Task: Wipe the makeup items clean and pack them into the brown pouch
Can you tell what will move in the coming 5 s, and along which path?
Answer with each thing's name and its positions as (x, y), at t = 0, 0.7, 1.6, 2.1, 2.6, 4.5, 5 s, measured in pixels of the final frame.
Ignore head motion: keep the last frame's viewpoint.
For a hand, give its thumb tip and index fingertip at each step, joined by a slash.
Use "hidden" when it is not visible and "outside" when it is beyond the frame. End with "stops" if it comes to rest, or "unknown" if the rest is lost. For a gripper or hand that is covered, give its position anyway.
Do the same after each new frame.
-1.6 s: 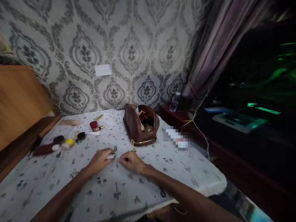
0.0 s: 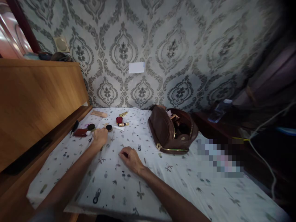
white wipe: hidden (107, 155) (119, 155) (109, 152) (117, 142) (130, 147) (178, 165)
beige makeup tube: hidden (115, 156) (124, 155) (121, 149) (124, 144) (140, 143) (173, 146)
left hand: (104, 133)/(105, 133) (106, 156)/(108, 156) (122, 158)/(120, 155) (113, 142)/(110, 146) (118, 129)/(117, 137) (137, 133)/(131, 139) (185, 151)/(182, 150)
right hand: (121, 155)/(120, 157) (122, 157)/(122, 156) (127, 156)/(127, 159) (128, 149)/(131, 155) (126, 150)/(129, 159) (157, 145)/(156, 145) (204, 156)/(199, 156)

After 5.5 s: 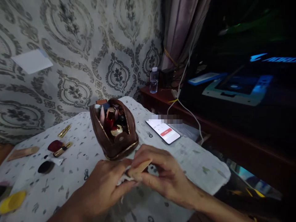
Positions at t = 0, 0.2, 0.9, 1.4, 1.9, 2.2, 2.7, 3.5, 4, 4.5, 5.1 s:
white wipe: (124, 179) (100, 144) (96, 140) (95, 140) (94, 141) (94, 143) (94, 145) (94, 145) (90, 152) (90, 176) (93, 175)
beige makeup tube: (140, 168) (159, 129) (109, 117) hidden hidden hidden hidden hidden hidden hidden hidden
left hand: (132, 177)/(137, 170) (109, 145)/(111, 130) (100, 136)/(103, 127) (100, 138)/(102, 127) (99, 140)/(102, 126) (99, 140)/(102, 127) (99, 143)/(101, 127) (99, 143)/(101, 127) (96, 148)/(93, 130) (93, 173)/(96, 161) (96, 174)/(98, 164)
right hand: (136, 170)/(132, 167) (164, 126)/(164, 125) (107, 111)/(110, 118) (105, 119)/(99, 116) (103, 117)/(96, 117) (102, 120)/(96, 116) (105, 120)/(96, 114) (106, 118)/(97, 111) (107, 118)/(101, 112) (128, 152)/(117, 149) (131, 155)/(119, 150)

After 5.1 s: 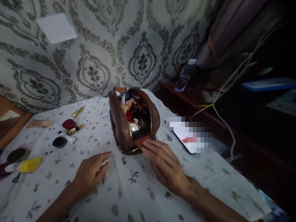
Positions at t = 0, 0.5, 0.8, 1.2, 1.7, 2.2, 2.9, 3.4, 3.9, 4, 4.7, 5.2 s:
white wipe: (104, 164) (98, 177) (91, 169) (85, 161) (81, 155) (70, 134) (72, 156) (61, 165) (71, 166) (72, 164) (74, 159) (74, 159)
red and gold jar: (69, 125) (69, 125) (69, 125) (69, 125) (69, 125) (75, 131) (86, 142) (80, 157) (91, 146) (93, 146) (95, 152) (93, 153)
left hand: (107, 164)/(110, 154) (98, 182)/(105, 167) (83, 173)/(93, 166) (81, 165)/(86, 158) (75, 162)/(81, 157) (67, 126)/(68, 120) (78, 153)/(80, 140) (64, 150)/(72, 150) (66, 152)/(77, 150) (67, 152)/(78, 150) (67, 154)/(77, 148) (71, 156)/(78, 148)
right hand: (151, 157)/(140, 149) (144, 152)/(134, 144) (123, 161)/(112, 158) (77, 169)/(69, 169) (78, 163)/(77, 156) (82, 164)/(76, 162) (82, 148)/(80, 150) (59, 181)/(69, 155) (73, 162)/(82, 146) (74, 161)/(83, 146) (78, 166)/(81, 155) (78, 167)/(82, 156)

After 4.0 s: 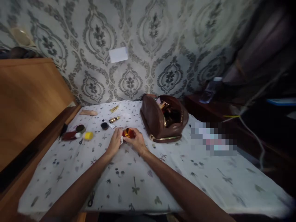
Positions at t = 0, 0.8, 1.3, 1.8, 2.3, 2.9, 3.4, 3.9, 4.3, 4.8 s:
white wipe: (122, 139) (123, 136) (123, 136) (128, 139) (122, 139) (122, 139) (120, 139) (122, 139) (123, 140) (126, 137)
red and gold jar: (129, 134) (130, 139) (128, 139) (133, 139) (128, 139) (128, 139) (127, 137) (129, 138) stops
left hand: (122, 129)/(124, 132) (120, 131)/(125, 129) (122, 133)/(125, 129) (128, 141)/(131, 137) (123, 134)/(122, 138) (123, 136)/(120, 141) (121, 134)/(118, 139) (123, 135)/(120, 140) (123, 135)/(121, 140) (125, 137)/(126, 133)
right hand: (123, 137)/(127, 130) (124, 142)/(124, 136) (123, 143)/(125, 137) (125, 142)/(125, 137) (124, 145)/(125, 131) (125, 144)/(126, 132) (126, 144)/(126, 130) (126, 145)/(126, 132) (125, 146)/(126, 135) (126, 146)/(126, 138)

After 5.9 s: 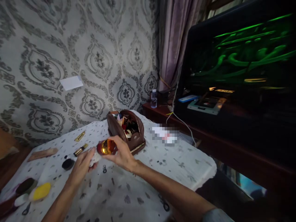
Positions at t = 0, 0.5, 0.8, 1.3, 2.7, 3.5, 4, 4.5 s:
white wipe: (95, 158) (115, 129) (122, 118) (122, 117) hidden hidden hidden hidden
red and gold jar: (106, 147) (145, 117) (139, 117) (130, 119) (128, 126) (129, 126) (128, 127) hidden
left hand: (96, 147)/(95, 156) (128, 119)/(129, 117) (125, 119)/(125, 117) (122, 118)/(125, 117) (121, 120)/(125, 119) (123, 116)/(127, 113) (101, 152)/(104, 152) (71, 185)/(72, 192)
right hand: (100, 158)/(105, 142) (140, 121)/(144, 114) (136, 123)/(138, 113) (128, 128)/(127, 118) (129, 130)/(127, 119) (131, 121)/(130, 122) (143, 149)/(141, 153) (99, 189)/(99, 196)

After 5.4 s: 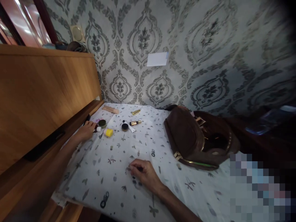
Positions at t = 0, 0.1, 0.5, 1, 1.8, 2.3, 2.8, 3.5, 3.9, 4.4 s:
white wipe: hidden hidden (93, 137) (131, 156) (131, 155) (131, 154) (126, 151) hidden hidden (131, 151)
dark red bottle with white collar: (94, 128) (94, 128) (92, 128) (133, 152) (141, 157) (137, 154) (134, 155) (128, 151) (138, 152) (138, 152)
left hand: (91, 132)/(97, 127) (91, 131)/(96, 128) (92, 134)/(93, 128) (131, 157)/(139, 149) (147, 156)/(144, 157) (136, 145)/(135, 149) (132, 142)/(132, 144) (150, 164)/(153, 154) (138, 146)/(137, 146) (132, 139)/(135, 140)
right hand: (128, 166)/(129, 172) (129, 166)/(129, 172) (130, 167)/(129, 171) (141, 164)/(140, 151) (143, 163)/(143, 160) (143, 163)/(142, 159) (143, 164)/(140, 158) (145, 165)/(142, 160) (144, 156)/(144, 162) (143, 161)/(142, 155)

